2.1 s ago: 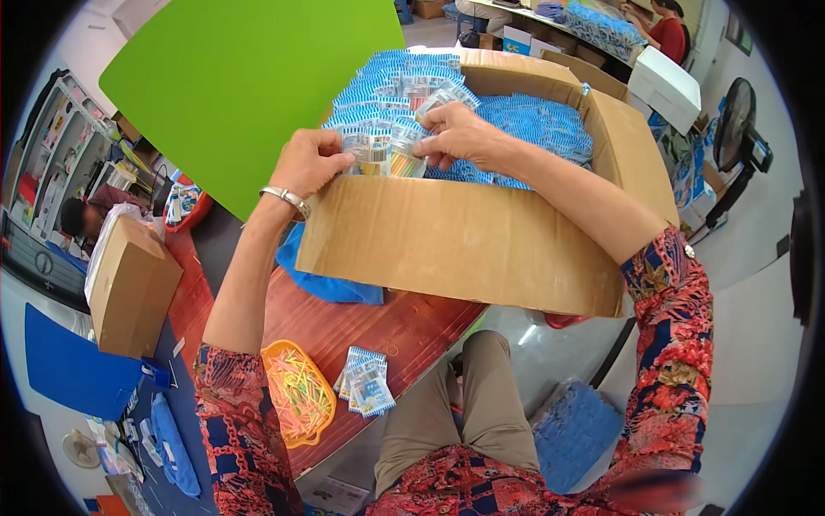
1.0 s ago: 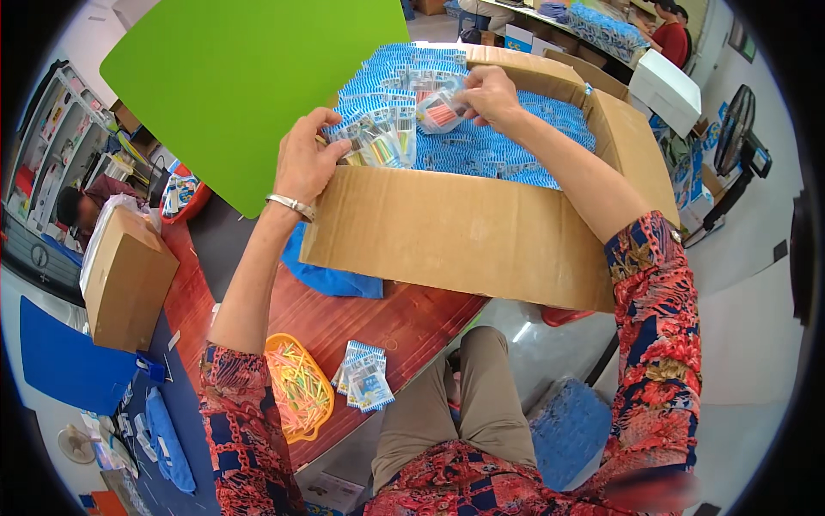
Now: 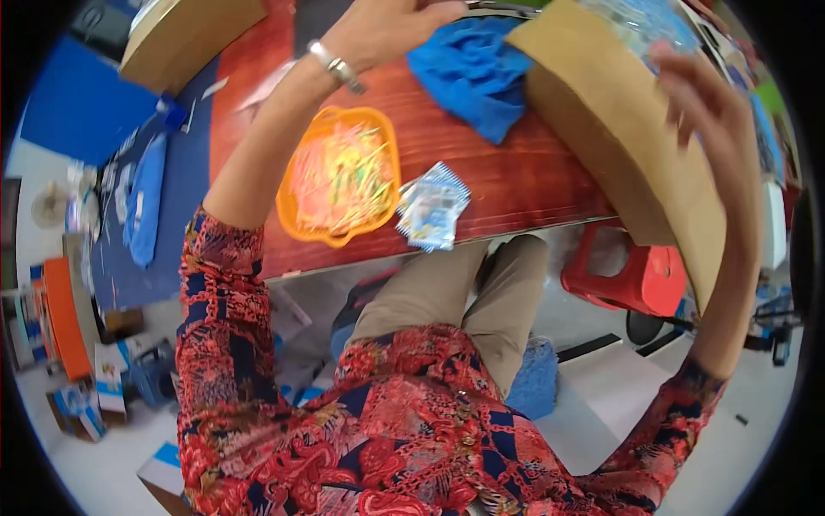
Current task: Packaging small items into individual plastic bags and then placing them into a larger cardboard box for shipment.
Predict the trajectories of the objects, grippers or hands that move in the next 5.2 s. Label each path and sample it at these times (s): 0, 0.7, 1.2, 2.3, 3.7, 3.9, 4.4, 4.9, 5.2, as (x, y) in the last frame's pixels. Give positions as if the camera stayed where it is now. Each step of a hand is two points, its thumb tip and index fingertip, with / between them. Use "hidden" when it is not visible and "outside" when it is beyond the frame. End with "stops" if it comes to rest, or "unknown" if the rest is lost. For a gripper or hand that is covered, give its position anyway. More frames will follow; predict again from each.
blue-striped clear plastic bag: (434, 217) (429, 224) (402, 248) (281, 237) (276, 250) stops
bundle of yellow sticks: hidden hidden hidden hidden (323, 166) (337, 167) (344, 157) (312, 144) (328, 174)
left hand: (459, 15)/outside (370, 214)/(372, 203) (411, 234)/(407, 214) (308, 217)/(304, 209) (326, 150)/(336, 141) (344, 159)/(351, 141) (352, 153)/(355, 145) (326, 135)/(328, 135) (338, 153)/(345, 151)
right hand: (665, 97)/(657, 84) (460, 208)/(466, 195) (429, 233)/(427, 222) (358, 158)/(364, 148) (345, 193)/(322, 131) (353, 197)/(323, 131) (349, 163)/(351, 138) (357, 159)/(353, 122) (339, 199)/(313, 147)

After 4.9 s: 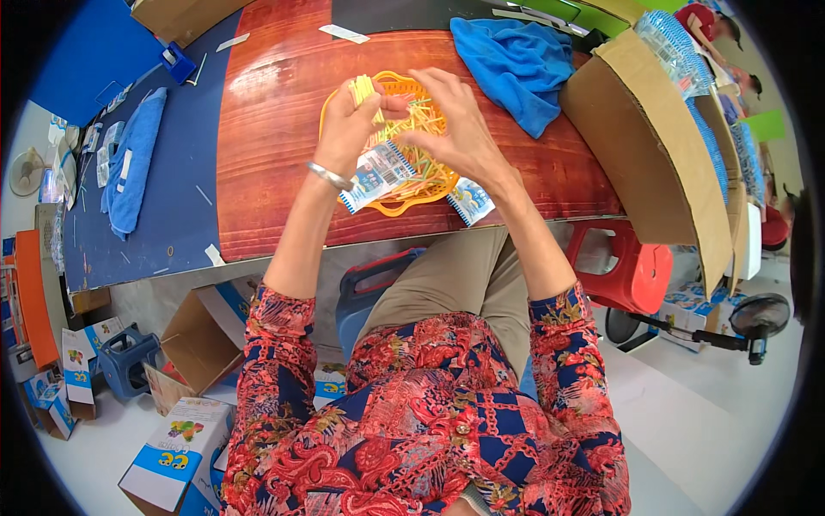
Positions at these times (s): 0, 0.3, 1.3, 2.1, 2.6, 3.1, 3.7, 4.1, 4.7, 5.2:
blue-striped clear plastic bag: (376, 175) (376, 175) (376, 175) (398, 164) (407, 162) (423, 167) (419, 167) (431, 172) (464, 134) (524, 110)
bundle of yellow sticks: (366, 98) (385, 130) (404, 136) (444, 115) (430, 132) (432, 138) (443, 135) (438, 154) (463, 140) (521, 114)
left hand: (384, 92)/(386, 92) (401, 110)/(407, 109) (407, 152)/(393, 126) (386, 146)/(381, 145) (392, 148)/(394, 140) (412, 156)/(412, 140) (408, 156)/(405, 138) (418, 156)/(421, 143) (408, 140)/(411, 138) (423, 174)/(421, 167)
right hand: (414, 121)/(417, 82) (390, 159)/(377, 98) (416, 120)/(414, 116) (462, 108)/(462, 102) (446, 132)/(446, 122) (444, 129)/(439, 123) (468, 128)/(466, 118) (448, 136)/(443, 128) (482, 119)/(484, 107) (537, 107)/(542, 96)

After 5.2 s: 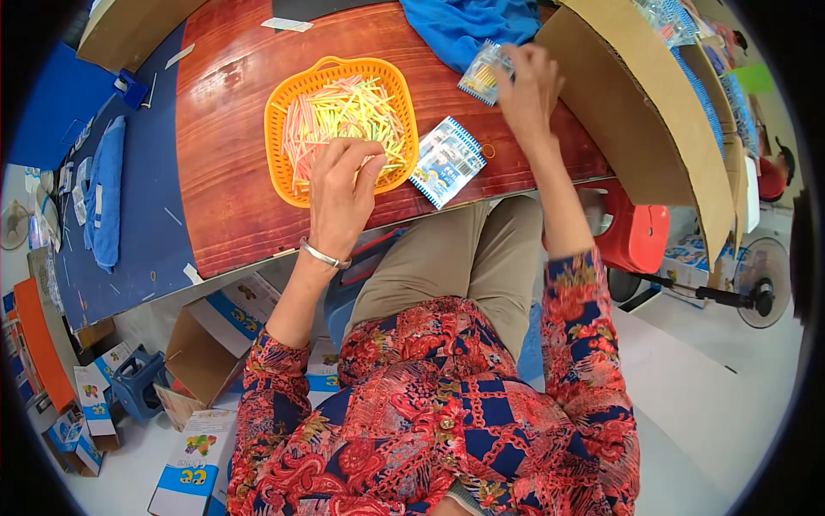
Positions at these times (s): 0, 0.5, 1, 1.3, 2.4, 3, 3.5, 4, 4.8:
blue-striped clear plastic bag: (445, 168) (439, 174) (427, 175) (347, 175) (266, 170) (271, 163) (274, 165) (279, 160) (298, 158)
bundle of pink and yellow sticks: hidden hidden hidden hidden hidden hidden hidden (350, 125) (387, 100)
left hand: (378, 160)/(376, 153) (404, 154)/(399, 144) (419, 162)/(413, 147) (348, 170)/(348, 166) (261, 168)/(271, 160) (265, 159)/(276, 156) (268, 161)/(279, 155) (275, 152)/(284, 148) (298, 142)/(279, 125)
right hand: (502, 69)/(506, 56) (463, 153)/(465, 145) (437, 138)/(432, 127) (378, 149)/(378, 150) (316, 103)/(312, 96) (337, 139)/(346, 128) (335, 149)/(334, 138) (347, 127)/(354, 126) (362, 96)/(370, 98)

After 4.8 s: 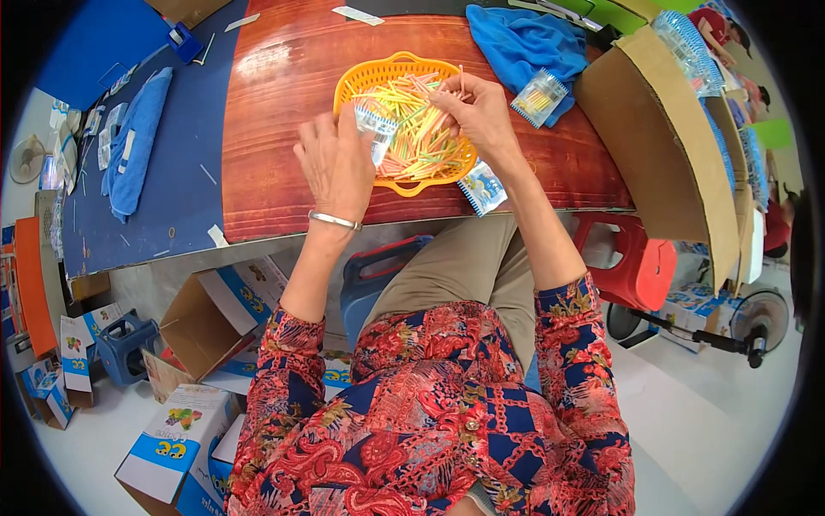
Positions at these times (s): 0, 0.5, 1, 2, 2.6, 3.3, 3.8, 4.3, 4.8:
blue-striped clear plastic bag: (373, 134) (355, 133) (355, 133) (355, 133) (355, 133) (373, 131) (371, 132) (409, 144) (414, 151)
bundle of pink and yellow sticks: (452, 103) (428, 114) (401, 112) (414, 133) (421, 124) (439, 116) (443, 113) (431, 102) (439, 119)
left hand: (364, 123)/(349, 103) (434, 123)/(432, 130) (406, 108)/(411, 117) (411, 111)/(422, 114) (435, 133)/(435, 114) (369, 137)/(351, 108) (372, 123)/(361, 116) (399, 132)/(398, 134) (402, 132)/(406, 131)
right hand: (431, 94)/(436, 99) (430, 93)/(427, 98) (430, 133)/(422, 81) (434, 101)/(421, 77) (428, 121)/(417, 101) (437, 108)/(439, 104) (439, 109)/(444, 102) (438, 100)/(441, 89) (447, 117)/(448, 104)

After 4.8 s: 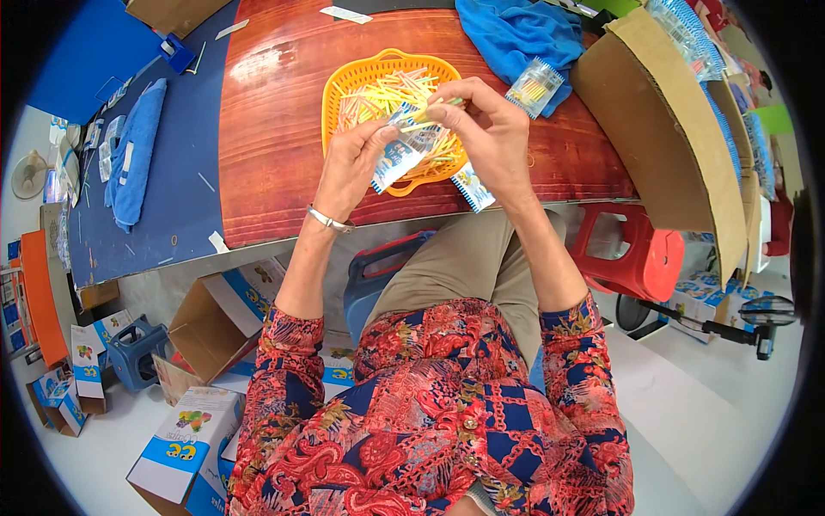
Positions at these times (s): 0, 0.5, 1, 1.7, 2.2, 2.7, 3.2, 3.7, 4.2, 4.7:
blue-striped clear plastic bag: (404, 150) (397, 157) (400, 158) (396, 121) (408, 121) (529, 85) (535, 91) stops
blue-striped clear plastic bag: (473, 187) (473, 187) (473, 187) (473, 187) (473, 187) (473, 187) (473, 187) (512, 165) (500, 149) (306, 109)
stack of empty blue-striped bags: (474, 183) (474, 183) (474, 183) (474, 183) (474, 183) (474, 183) (474, 183) (514, 164) (504, 184) (487, 152)
bundle of pink and yellow sticks: (424, 116) (440, 117) (439, 115) (395, 132) (408, 131) (527, 89) (533, 95) stops
left hand: (392, 130)/(397, 129) (386, 141)/(400, 157) (391, 140)/(398, 163) (377, 111)/(394, 109) (386, 113)/(401, 109) (394, 127)/(400, 124) (456, 189)/(462, 176) (475, 160)/(471, 142) (467, 141)/(462, 133) (305, 108)/(310, 99)
right hand: (433, 114)/(435, 100) (445, 101)/(439, 96) (441, 97)/(437, 94) (417, 110)/(411, 81) (425, 103)/(420, 91) (543, 69)/(540, 64) (530, 116)/(543, 100) (520, 165)/(520, 161) (515, 155)/(518, 161) (500, 125)/(505, 117)

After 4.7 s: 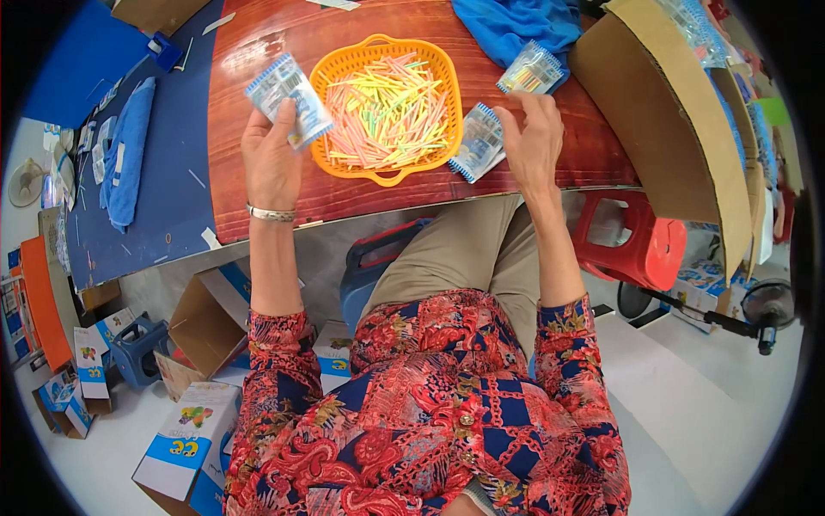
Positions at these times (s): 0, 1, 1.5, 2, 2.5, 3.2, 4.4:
blue-striped clear plastic bag: (289, 101) (293, 119) (339, 119) (357, 124) (348, 109) (361, 120) (380, 127)
bundle of pink sticks: hidden (365, 116) (379, 109) (394, 101) (409, 94) (424, 80) (432, 71)
left hand: (291, 99)/(296, 90) (292, 112)/(289, 105) (329, 107)/(329, 102) (340, 109)/(341, 107) (337, 101)/(343, 105) (351, 108)/(350, 104) (359, 108)/(367, 114)
right hand: (496, 111)/(500, 102) (355, 124)/(372, 124) (391, 101)/(404, 100) (398, 106)/(407, 100) (404, 98)/(417, 98) (410, 84)/(411, 84) (417, 72)/(419, 68)

